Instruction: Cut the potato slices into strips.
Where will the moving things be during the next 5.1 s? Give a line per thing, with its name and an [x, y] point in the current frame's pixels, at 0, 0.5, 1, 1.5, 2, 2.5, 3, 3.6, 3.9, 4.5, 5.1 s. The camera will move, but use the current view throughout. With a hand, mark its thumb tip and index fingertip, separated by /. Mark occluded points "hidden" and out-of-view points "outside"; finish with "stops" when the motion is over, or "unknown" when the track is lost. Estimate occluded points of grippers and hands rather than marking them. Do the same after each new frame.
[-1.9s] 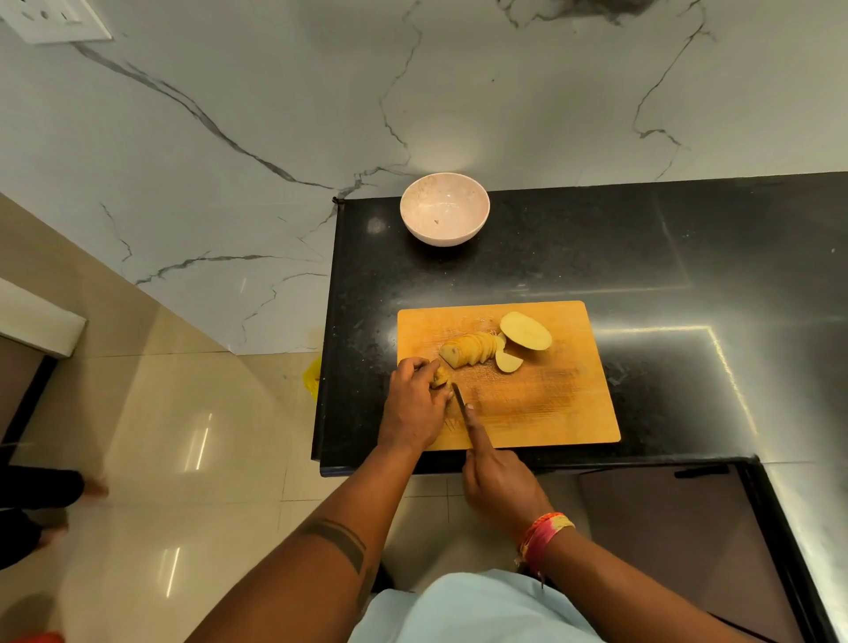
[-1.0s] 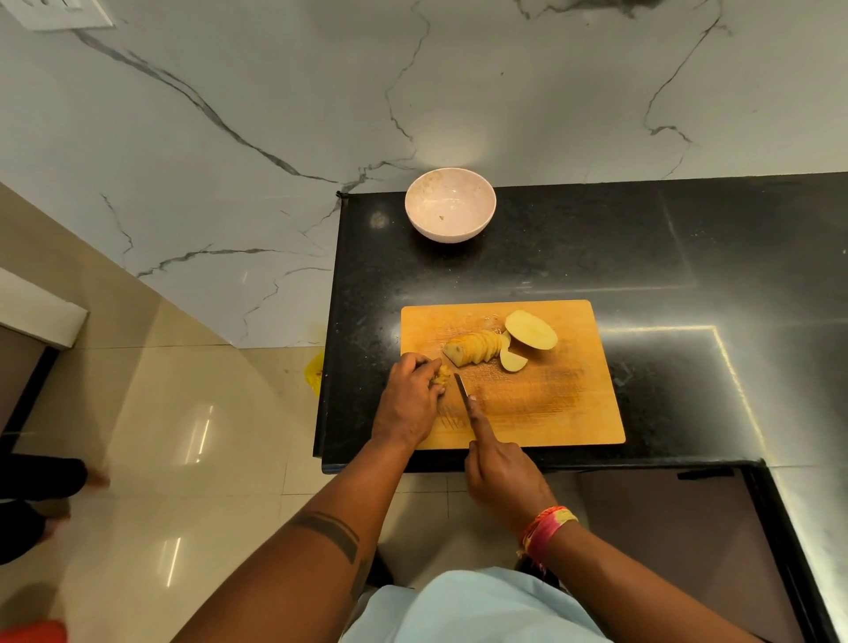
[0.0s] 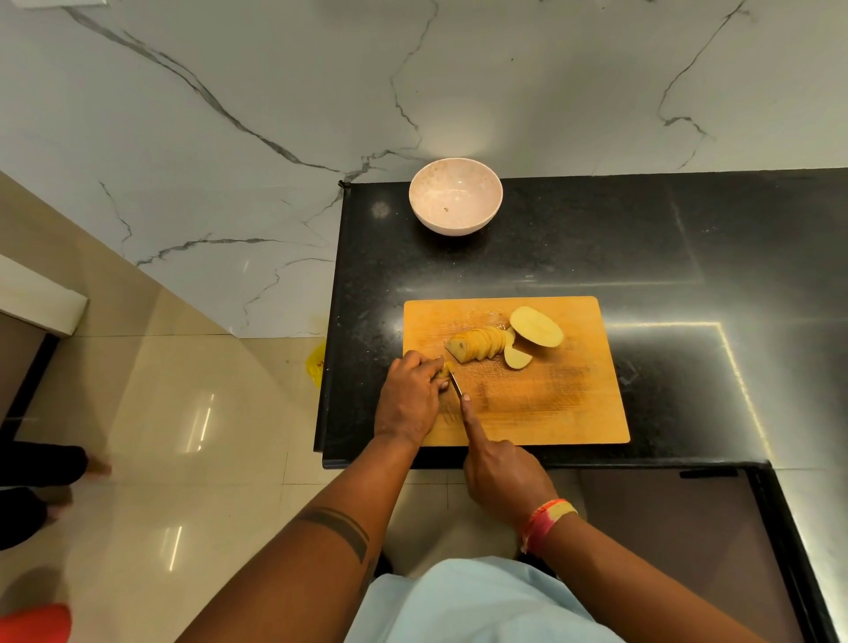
small kitchen knife: [458, 390] [450, 378] [444, 369] [462, 397] [441, 371] [439, 370] [451, 392] [460, 382] [438, 361] [453, 342] [481, 355]
potato end slice with skin: [444, 375] [441, 374] [440, 374] [443, 371] [440, 369] [441, 369] [443, 368] [440, 369] [429, 356] [428, 322] [427, 322]
left hand: [443, 375]/[438, 355] [439, 383]/[434, 357] [436, 375]/[435, 360] [439, 380]/[433, 357] [433, 375]/[429, 360] [435, 375]/[429, 359] [437, 374]/[427, 355] [445, 382]/[428, 347] [429, 360]/[420, 331] [429, 328]/[423, 305] [468, 354]/[457, 332]
right hand: [473, 455]/[474, 395] [465, 439]/[465, 379] [459, 427]/[455, 371] [478, 460]/[479, 400] [457, 428]/[451, 372] [458, 431]/[452, 374] [472, 454]/[468, 397] [460, 448]/[467, 388] [444, 424]/[450, 367] [453, 400]/[462, 347] [482, 418]/[491, 362]

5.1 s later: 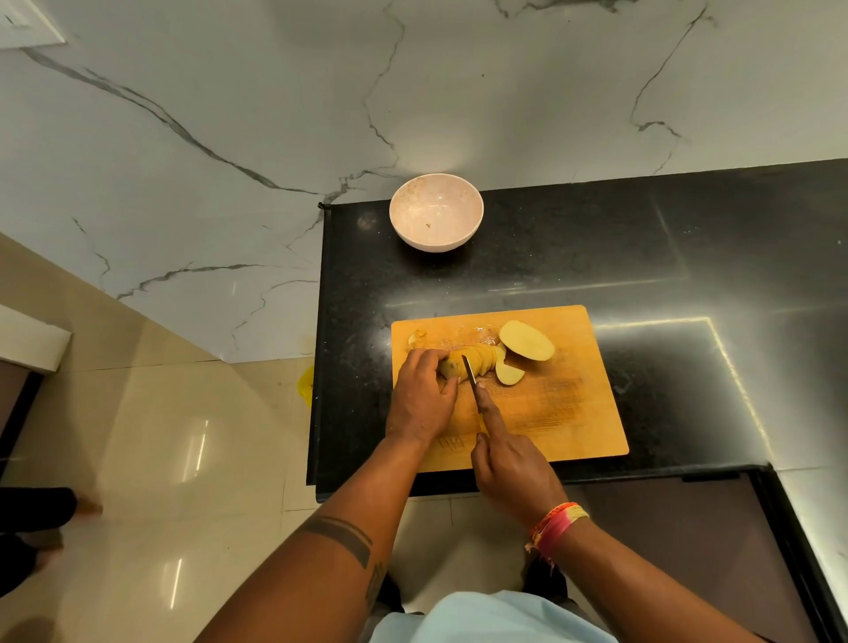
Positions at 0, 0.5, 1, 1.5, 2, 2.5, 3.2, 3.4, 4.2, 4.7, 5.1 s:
small kitchen knife: [472, 375] [474, 383] [478, 393] [471, 388] [449, 406] [441, 402] [453, 430] [450, 425] [448, 429] [434, 414] [430, 411]
half-moon potato slice: [448, 367] [450, 371] [450, 373] [443, 378] [435, 400] stops
left hand: [459, 373]/[447, 352] [458, 381]/[448, 351] [464, 383]/[449, 352] [450, 392]/[445, 362] [436, 410]/[427, 384] [432, 412]/[427, 391] [434, 409]/[428, 391] [428, 413]/[424, 396] stops
right hand: [478, 440]/[483, 383] [481, 449]/[489, 392] [483, 458]/[489, 401] [477, 452]/[482, 394] [461, 464]/[463, 406] [453, 460]/[452, 403] [469, 500]/[471, 436] [466, 495]/[470, 430] [466, 500]/[465, 436] [449, 476]/[447, 416] [449, 474]/[445, 415]

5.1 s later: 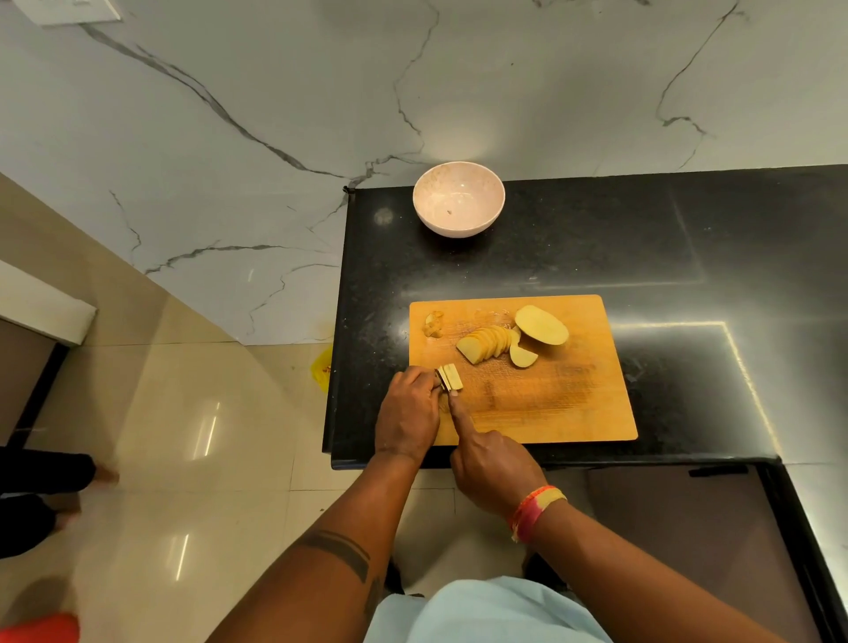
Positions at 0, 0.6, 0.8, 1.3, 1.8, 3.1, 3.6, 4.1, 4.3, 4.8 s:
small kitchen knife: [445, 386] [488, 388] [485, 389] [465, 388] [456, 375] [449, 377] [453, 383] [443, 380] [452, 395] [476, 393]
left hand: [438, 386]/[437, 379] [466, 380]/[433, 365] [462, 379]/[441, 357] [451, 382]/[440, 354] [447, 378]/[441, 355] [443, 376]/[436, 356] [438, 384]/[433, 357] [434, 377]/[431, 363] [436, 374]/[429, 360] [456, 389]/[434, 352]
right hand: [461, 447]/[459, 390] [500, 452]/[505, 391] [496, 449]/[498, 390] [472, 447]/[477, 390] [464, 433]/[465, 377] [460, 435]/[460, 380] [466, 444]/[466, 386] [455, 437]/[453, 381] [470, 459]/[469, 400] [484, 455]/[493, 397]

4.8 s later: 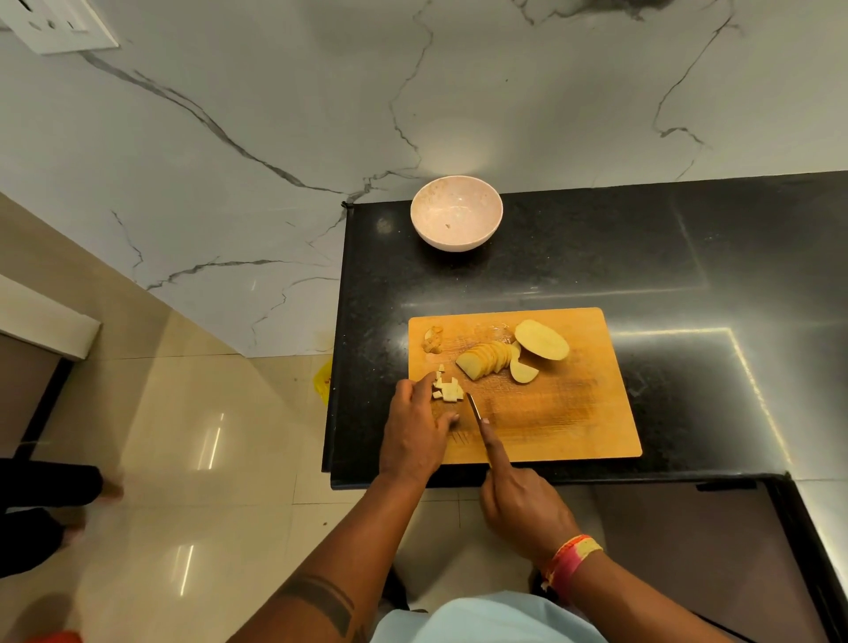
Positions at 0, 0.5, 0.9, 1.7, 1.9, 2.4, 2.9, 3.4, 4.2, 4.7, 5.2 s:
small kitchen knife: [476, 411] [452, 357] [486, 368] [500, 375] [489, 389] [465, 404] [455, 391] [469, 422] [450, 395] [467, 429] [446, 397]
half-moon potato slice: [448, 388] [438, 352] stops
half-moon potato slice: [468, 365] [468, 365] [468, 362] [468, 365] [455, 383] [450, 399] stops
left hand: [455, 406]/[433, 369] [436, 356]/[429, 332] [475, 363]/[463, 339] [473, 372]/[471, 348] [455, 388]/[452, 368] [456, 408]/[444, 377] [453, 402]/[444, 375] [455, 402]/[444, 373] [447, 404]/[441, 385] [445, 406]/[441, 387] [444, 406]/[441, 394]
right hand: [485, 475]/[493, 416] [452, 412]/[460, 361] [488, 432]/[496, 375] [502, 440]/[512, 379] [493, 453]/[500, 393] [476, 461]/[477, 404] [465, 449]/[466, 393] [482, 493]/[486, 428] [462, 449]/[462, 394] [485, 497]/[487, 433] [457, 449]/[457, 395]

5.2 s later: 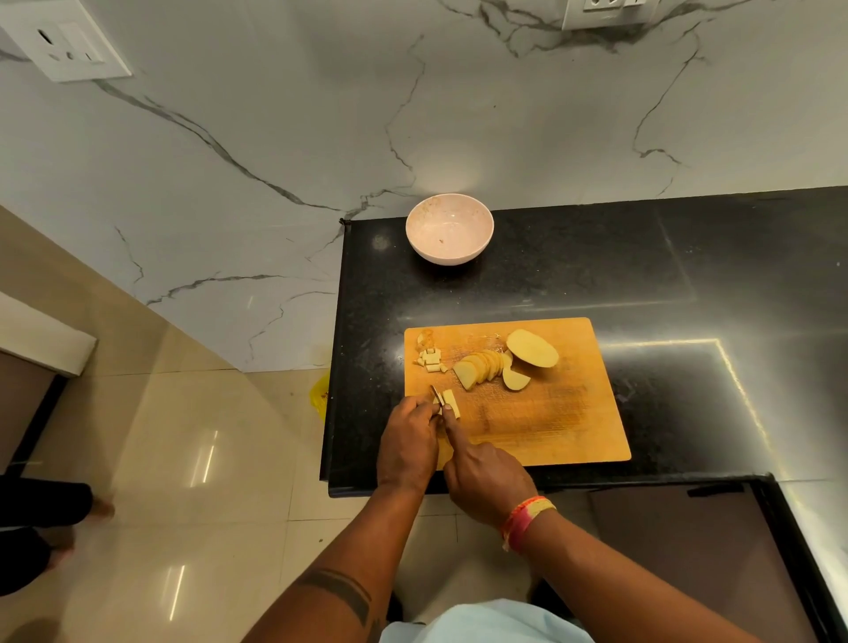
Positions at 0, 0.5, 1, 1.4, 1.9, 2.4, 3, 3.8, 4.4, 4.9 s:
small kitchen knife: [441, 403] [461, 432] [439, 409] [459, 437] [480, 412] [474, 405] [471, 412] [464, 405] [458, 397] [468, 427]
left hand: [439, 413]/[436, 401] [437, 416]/[436, 404] [435, 412]/[434, 404] [438, 412]/[436, 399] [459, 409]/[435, 388] [458, 410]/[439, 382] [446, 410]/[436, 379] [451, 404]/[446, 376] stops
right hand: [453, 454]/[451, 401] [478, 500]/[478, 435] [455, 464]/[452, 409] [481, 500]/[480, 436] [491, 474]/[493, 413] [489, 463]/[486, 405] [483, 469]/[483, 411] [472, 466]/[475, 409] [463, 455]/[465, 400] [482, 496]/[488, 433]

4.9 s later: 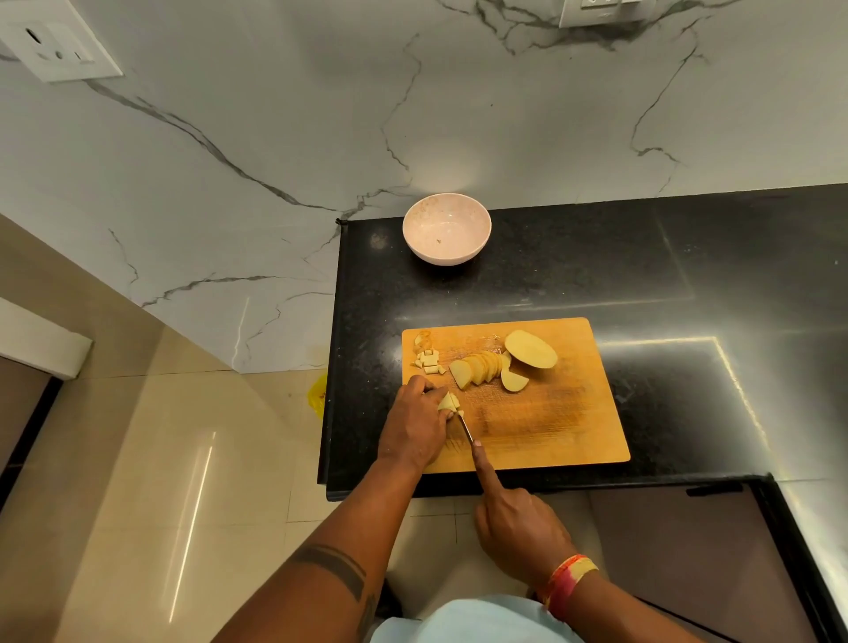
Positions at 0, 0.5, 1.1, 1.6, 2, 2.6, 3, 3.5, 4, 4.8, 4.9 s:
small kitchen knife: [466, 430] [455, 402] [464, 405] [451, 398] [463, 425] [455, 405] [448, 400] [455, 416] [454, 409] [446, 404] [452, 413]
right hand: [481, 500]/[487, 436] [466, 465]/[468, 408] [473, 466]/[478, 408] [460, 455]/[458, 401] [477, 493]/[480, 431] [466, 465]/[469, 407] [461, 459]/[459, 404] [471, 483]/[474, 421] [467, 470]/[469, 409] [462, 460]/[459, 404] [468, 473]/[466, 415]

